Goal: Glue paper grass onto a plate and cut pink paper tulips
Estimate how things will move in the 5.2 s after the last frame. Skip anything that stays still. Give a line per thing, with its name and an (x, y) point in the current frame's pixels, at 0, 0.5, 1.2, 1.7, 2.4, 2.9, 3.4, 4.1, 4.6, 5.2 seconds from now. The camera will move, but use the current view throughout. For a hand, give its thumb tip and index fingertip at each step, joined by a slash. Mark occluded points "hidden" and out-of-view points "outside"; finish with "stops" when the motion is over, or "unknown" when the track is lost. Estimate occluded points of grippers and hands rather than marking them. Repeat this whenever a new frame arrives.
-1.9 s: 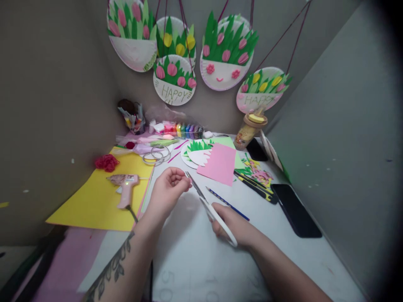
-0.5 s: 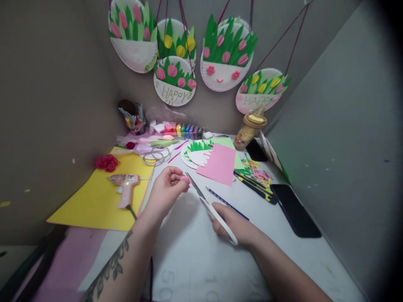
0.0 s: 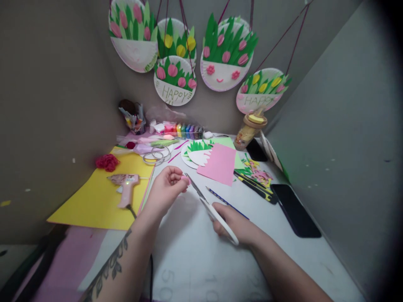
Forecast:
white-handled scissors: (210, 207) (210, 208) (211, 209) (236, 180) (238, 186) stops
small pink paper cutout: (185, 180) (185, 181) (184, 181) (191, 182) (199, 191) (187, 189) (183, 188) (189, 180) stops
left hand: (190, 181)/(181, 175) (190, 182)/(182, 177) (189, 181)/(180, 176) (192, 181)/(188, 179) (200, 191)/(194, 178) (163, 182)/(165, 183) (170, 180)/(169, 181) (189, 181)/(188, 186) (186, 181)/(186, 185) (190, 181)/(188, 185)
right hand: (215, 228)/(215, 223) (215, 229)/(216, 224) (217, 230)/(218, 225) (237, 193)/(243, 189) (218, 190)/(216, 185) (191, 185)/(188, 189) (187, 185)/(184, 181) (190, 179)/(191, 182) unknown

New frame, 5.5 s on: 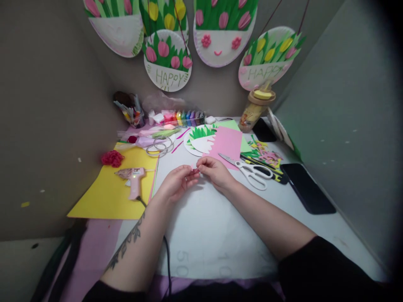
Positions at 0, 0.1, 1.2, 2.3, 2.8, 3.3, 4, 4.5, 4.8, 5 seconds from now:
small pink paper cutout: (196, 170) (195, 171) (189, 176) stops
left hand: (194, 168)/(194, 170) (194, 170)/(194, 170) (183, 168)/(182, 172) (184, 176)/(186, 178) (187, 177)/(188, 179) (191, 175)/(190, 176) (181, 170)/(180, 170) (184, 173)/(186, 174) stops
right hand: (197, 168)/(198, 166) (196, 170)/(198, 168) (193, 172)/(192, 176) (193, 172)/(193, 175) (193, 173)/(194, 173) (193, 170)/(192, 172) (200, 177)/(190, 177) stops

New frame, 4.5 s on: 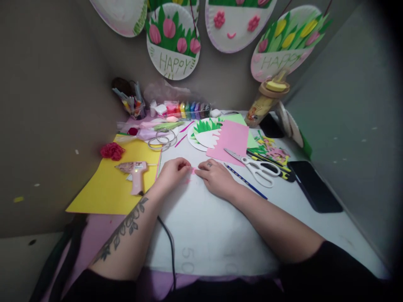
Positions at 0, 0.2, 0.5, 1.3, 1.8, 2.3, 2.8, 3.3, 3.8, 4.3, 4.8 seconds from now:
left hand: (188, 168)/(190, 169) (191, 168)/(192, 169) (191, 170)/(192, 169) (189, 170)/(190, 170) (190, 171)/(194, 168) (193, 172)/(195, 169) (192, 171)/(193, 173) (193, 172)/(191, 176) (188, 173)/(193, 173) (188, 178)/(191, 176) (189, 178)/(191, 176)

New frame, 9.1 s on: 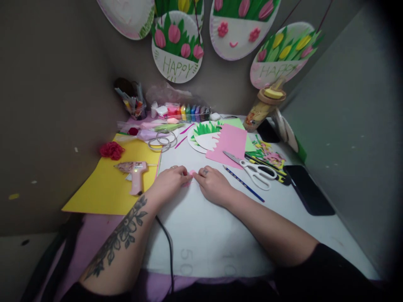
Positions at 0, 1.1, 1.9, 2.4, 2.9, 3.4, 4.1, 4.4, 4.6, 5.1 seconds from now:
thin white tape roll: (167, 138) (167, 138) (167, 138) (167, 138) (167, 138) (167, 138) (175, 136) (208, 156) (206, 156) (205, 159)
left hand: (189, 179)/(191, 179) (189, 180)/(191, 181) (189, 182)/(190, 180) (187, 181)/(190, 182) (188, 177)/(195, 178) (147, 147)/(146, 147) (177, 134)/(176, 136) (207, 165)/(206, 165) (204, 167)/(205, 169) (197, 169)/(202, 170)
right hand: (199, 180)/(194, 175) (199, 181)/(193, 175) (204, 177)/(195, 175) (204, 177)/(194, 174) (210, 169)/(201, 166) (211, 169)/(203, 166) (206, 170)/(198, 168) (211, 164)/(217, 145) (210, 164)/(211, 150) (213, 163)/(212, 150)

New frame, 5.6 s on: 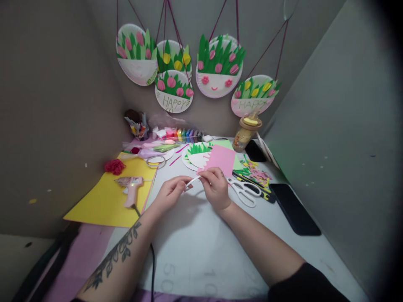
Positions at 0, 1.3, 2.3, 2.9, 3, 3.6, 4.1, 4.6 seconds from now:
thin white tape roll: (193, 180) (188, 179) (188, 188) (161, 169) (155, 157) stops
left hand: (187, 183)/(194, 185) (187, 186)/(190, 191) (183, 187)/(187, 191) (167, 175)/(170, 173) (176, 186)/(180, 185) (182, 189)/(184, 188) (179, 186)/(180, 189) (187, 182)/(188, 187)
right hand: (202, 177)/(197, 175) (194, 182)/(191, 184) (193, 187)/(189, 189) (199, 179)/(196, 181) (198, 178)/(196, 180) (194, 193)/(186, 191) (193, 190)/(187, 187) (193, 184)/(194, 182)

